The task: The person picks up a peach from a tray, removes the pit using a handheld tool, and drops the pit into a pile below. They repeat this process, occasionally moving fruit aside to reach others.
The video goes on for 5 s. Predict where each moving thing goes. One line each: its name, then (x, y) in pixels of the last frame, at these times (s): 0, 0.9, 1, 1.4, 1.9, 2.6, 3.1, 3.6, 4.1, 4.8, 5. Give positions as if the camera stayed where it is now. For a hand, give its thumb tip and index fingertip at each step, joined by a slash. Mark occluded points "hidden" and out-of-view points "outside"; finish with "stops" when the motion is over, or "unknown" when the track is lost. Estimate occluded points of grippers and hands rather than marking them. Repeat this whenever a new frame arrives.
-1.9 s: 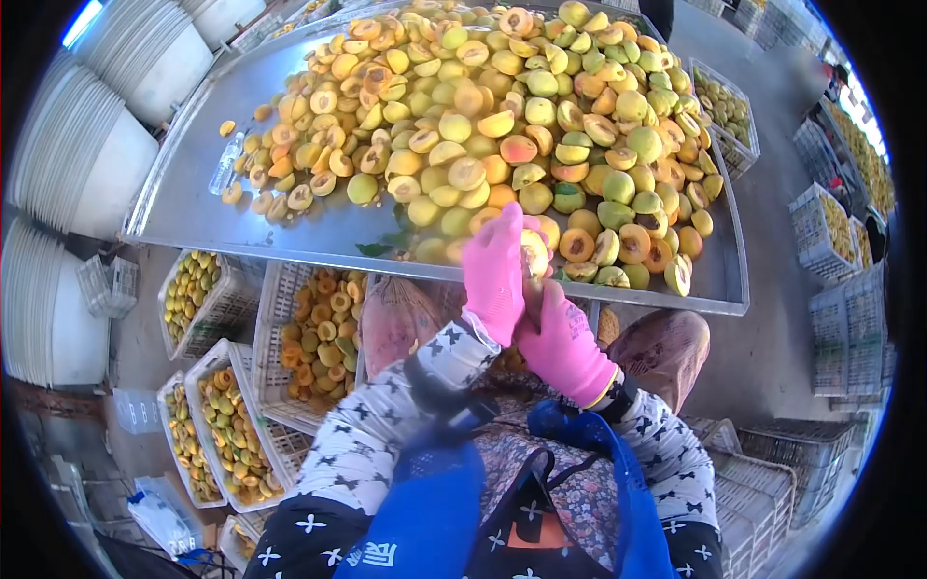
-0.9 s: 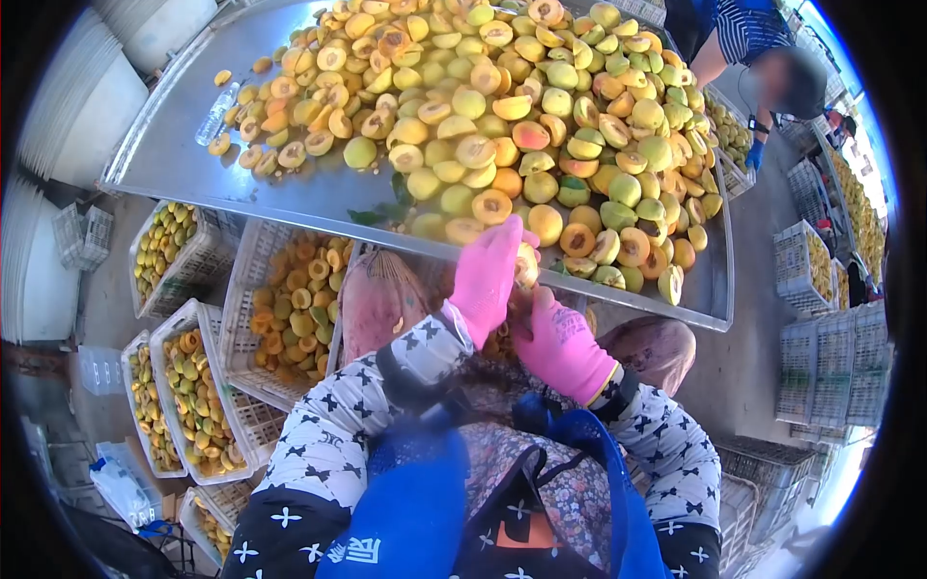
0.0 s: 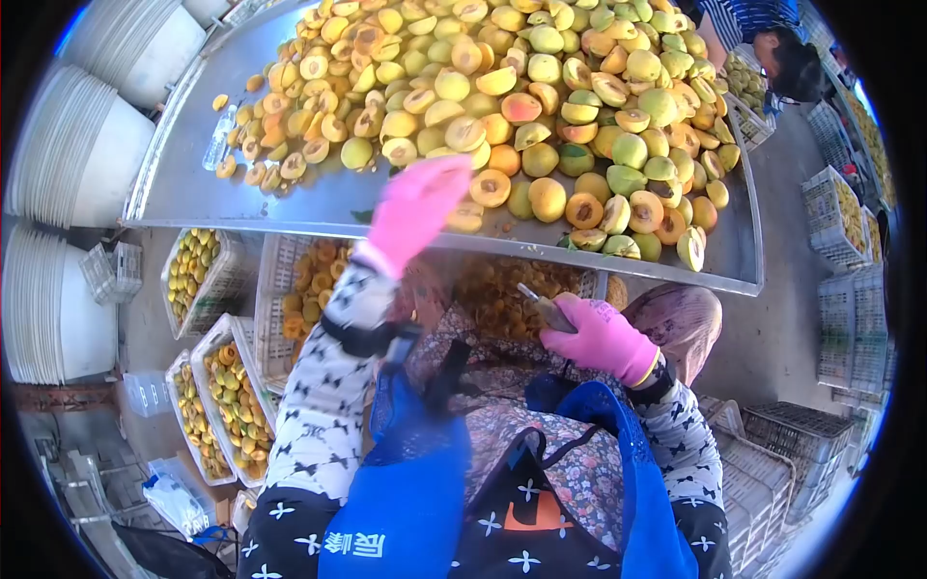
metal pitting tool: (546, 307) (555, 252) (554, 255) (533, 280) (543, 342) (576, 310) (535, 256) (541, 268) (530, 301) (585, 301) (597, 301)
orange-yellow peach half: (546, 198) (531, 233) (523, 230) (529, 233) (369, 282) hidden hidden hidden hidden hidden hidden
orange peach half: (490, 188) (490, 188) (490, 188) (490, 188) (490, 188) (469, 183) (509, 242) (513, 242) (528, 260) hidden hidden
left hand: (463, 186)/(467, 165) (546, 237)/(542, 193) (539, 228)/(535, 192) (504, 195)/(535, 195) (390, 263)/(397, 255) (487, 195)/(488, 172) (518, 248)/(517, 203) (519, 232)/(524, 213) (516, 203)/(545, 234) (534, 228)/(521, 194) (523, 193)/(522, 179)
right hand: (547, 337)/(563, 320) (559, 276)/(570, 252) (560, 275)/(570, 257) (516, 321)/(522, 300) (551, 367)/(559, 353) (585, 331)/(597, 308) (544, 282)/(554, 252) (544, 296)/(557, 280) (519, 348)/(516, 345) (592, 329)/(605, 311) (600, 332)/(608, 303)

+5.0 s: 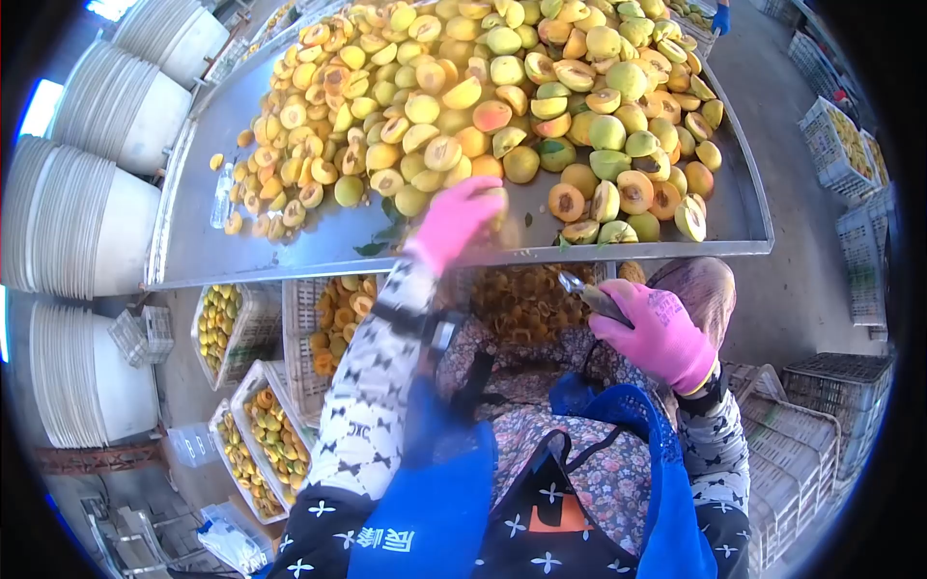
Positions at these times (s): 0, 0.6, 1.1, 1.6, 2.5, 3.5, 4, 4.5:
metal pitting tool: (591, 295) (532, 259) (526, 287) (515, 290) (523, 301) (552, 342) (556, 287) (538, 243)
greenish peach half: (491, 207) (491, 259) (502, 266) (500, 267) (502, 284) hidden hidden hidden
pale yellow peach half: (437, 241) (437, 241) (437, 241) (437, 241) (437, 241) (437, 241) (451, 227) (508, 255)
left hand: (502, 201)/(502, 187) (509, 246)/(513, 208) (505, 246)/(520, 240) (494, 238)/(501, 231) (502, 227)/(518, 252) (357, 300)/(355, 281) (466, 241)/(448, 223) (524, 269)/(521, 233)
right hand: (599, 326)/(603, 295) (540, 285)/(549, 252) (532, 314)/(544, 297) (512, 316)/(524, 298) (526, 321)/(535, 300) (555, 370)/(559, 344) (544, 309)/(552, 295) (532, 278)/(533, 244)

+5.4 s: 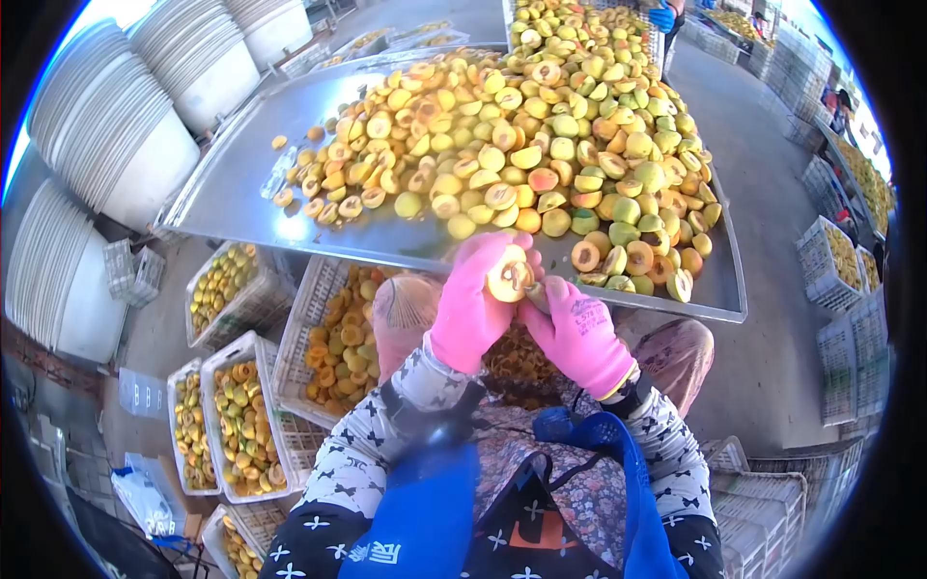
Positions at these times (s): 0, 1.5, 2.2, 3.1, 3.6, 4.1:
metal pitting tool: (535, 292) (537, 280) (538, 284) (560, 309) (579, 312) (556, 247)
pale yellow peach half: (508, 274) (542, 240) (545, 247) (548, 267) hidden hidden
yellow peach half: (504, 233) (504, 233) (504, 233) (504, 233) (460, 222) (494, 216)
left hand: (495, 248)/(507, 235) (547, 227)/(542, 227) (534, 219)/(549, 240) (546, 236)/(559, 262) (464, 230)/(449, 213) (506, 204)/(510, 190)
right hand: (525, 314)/(544, 292) (530, 300)/(535, 292) (526, 304)/(526, 305) (556, 338)/(554, 340) (574, 330)/(581, 319) (549, 263)/(558, 240)

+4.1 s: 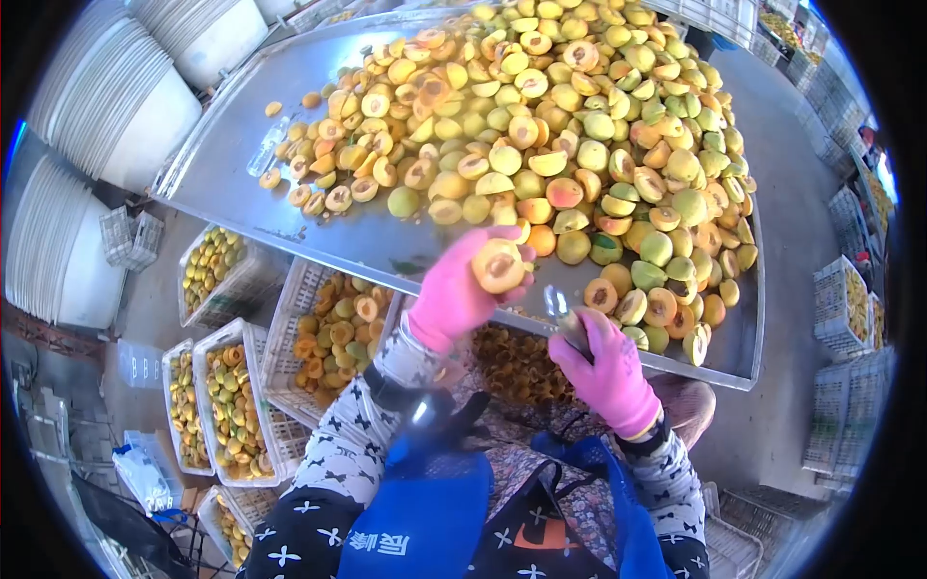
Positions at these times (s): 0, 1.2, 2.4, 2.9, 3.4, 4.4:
metal pitting tool: (568, 323) (553, 334) (563, 382) (602, 312) (554, 344) (559, 350)
yellow peach half: (498, 266) (554, 297) hidden hidden hidden hidden
yellow peach half: hidden hidden (515, 261) (533, 252) (555, 305) (563, 317)
left hand: (514, 262)/(523, 233) (557, 258)/(568, 283) (506, 231)/(482, 236) (542, 246)/(533, 229) (553, 290)/(560, 271) (569, 275)/(581, 299)
right hand: (556, 342)/(572, 315) (532, 369)/(536, 358) (555, 405)/(567, 399) (576, 327)/(584, 320) (537, 368)/(547, 355) (540, 380)/(542, 384)

